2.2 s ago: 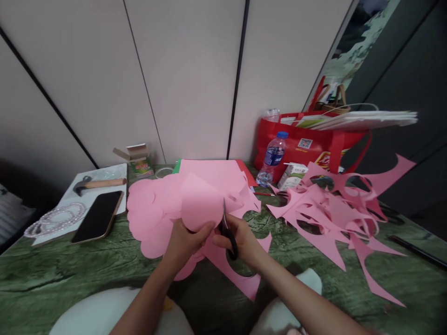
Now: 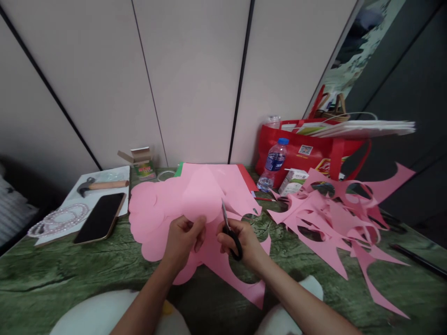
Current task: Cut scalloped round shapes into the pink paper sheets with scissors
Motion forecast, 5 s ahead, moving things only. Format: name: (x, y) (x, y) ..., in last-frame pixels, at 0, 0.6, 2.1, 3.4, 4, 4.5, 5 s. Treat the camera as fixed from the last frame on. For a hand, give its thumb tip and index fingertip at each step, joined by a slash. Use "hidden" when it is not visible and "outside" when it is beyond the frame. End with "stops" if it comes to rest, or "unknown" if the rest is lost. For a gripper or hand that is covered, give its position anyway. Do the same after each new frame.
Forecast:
left hand: (206, 216)/(202, 238) (213, 223)/(206, 246) (210, 218)/(204, 242) (213, 222)/(199, 242) (210, 218)/(206, 242) (214, 224)/(201, 243) (213, 225)/(201, 241)

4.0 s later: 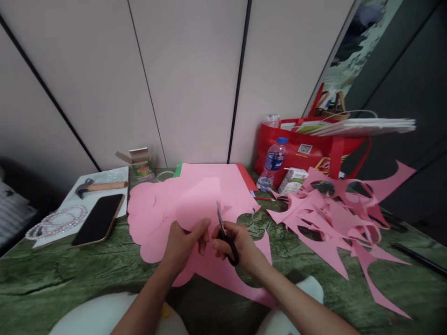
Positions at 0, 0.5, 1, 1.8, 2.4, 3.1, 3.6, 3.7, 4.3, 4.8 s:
left hand: (209, 220)/(205, 244) (212, 226)/(200, 245) (212, 227)/(200, 243) (211, 227)/(199, 242) (209, 223)/(196, 242) (210, 224)/(201, 246) (212, 226)/(203, 245) (212, 226)/(205, 243) (210, 225)/(199, 244) (208, 222)/(199, 247)

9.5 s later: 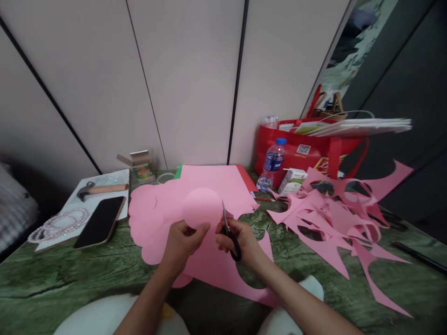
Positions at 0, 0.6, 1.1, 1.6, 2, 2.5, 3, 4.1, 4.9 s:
black-handled scissors: (228, 233) (228, 232) (231, 230) (235, 225) (228, 232) stops
left hand: (209, 225)/(196, 240) (207, 221)/(199, 234) (204, 219)/(199, 235) (203, 218)/(199, 235) (208, 222)/(203, 239) (210, 224)/(205, 240) (213, 226)/(207, 244) (209, 221)/(205, 237) (211, 226)/(202, 243)
right hand: (214, 238)/(218, 235) (215, 238)/(219, 238) (214, 228)/(221, 229) (219, 224)/(223, 224) (213, 238)/(216, 232) (213, 238)/(217, 234) (213, 236)/(217, 236) (214, 236)/(219, 240) (213, 238)/(218, 236)

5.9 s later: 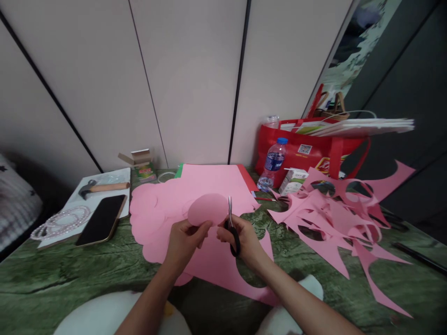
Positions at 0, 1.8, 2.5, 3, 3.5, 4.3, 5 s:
black-handled scissors: (232, 228) (248, 217) (226, 244) (226, 239) (224, 232) (223, 244) (224, 240)
pink paper sheet with curved cutouts: (218, 262) (220, 237) (185, 190) (169, 186) (188, 199) (177, 196) (185, 201)
left hand: (212, 223)/(206, 239) (195, 214)/(204, 224) (188, 208)/(179, 230) (179, 204)/(172, 232) (203, 212)/(198, 221) (194, 211)/(192, 242) (203, 220)/(198, 242)
right hand: (215, 230)/(220, 232) (237, 202)/(238, 214) (215, 265)/(215, 253) (212, 263)/(213, 241) (213, 258)/(212, 230) (209, 265)/(205, 245) (206, 253)/(215, 239)

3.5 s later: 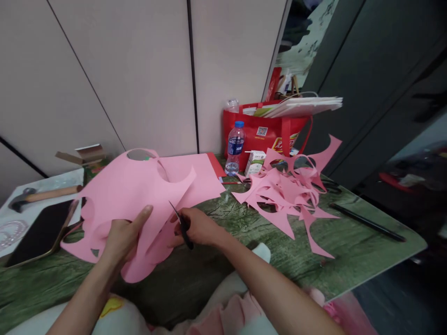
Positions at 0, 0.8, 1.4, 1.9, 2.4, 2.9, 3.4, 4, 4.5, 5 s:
black-handled scissors: (182, 224) (176, 237) (174, 233) (176, 228) (176, 229) (176, 226) stops
pink paper sheet with curved cutouts: (133, 197) (121, 196) (133, 200) (140, 202) (144, 204) (145, 205) (146, 207) stops
left hand: (156, 209)/(151, 219) (146, 209)/(143, 241) (155, 216)/(149, 240) (159, 218)/(148, 247) (159, 219)/(145, 247) (155, 220)/(131, 248) (157, 220)/(135, 247) stops
right hand: (167, 252)/(169, 225) (157, 261)/(159, 241) (152, 250)/(168, 234) (155, 240)/(172, 230) (155, 244)/(168, 229) (159, 240)/(166, 223) (157, 245)/(169, 225) (157, 242)/(169, 226) (160, 242)/(166, 219) (159, 244)/(170, 224)

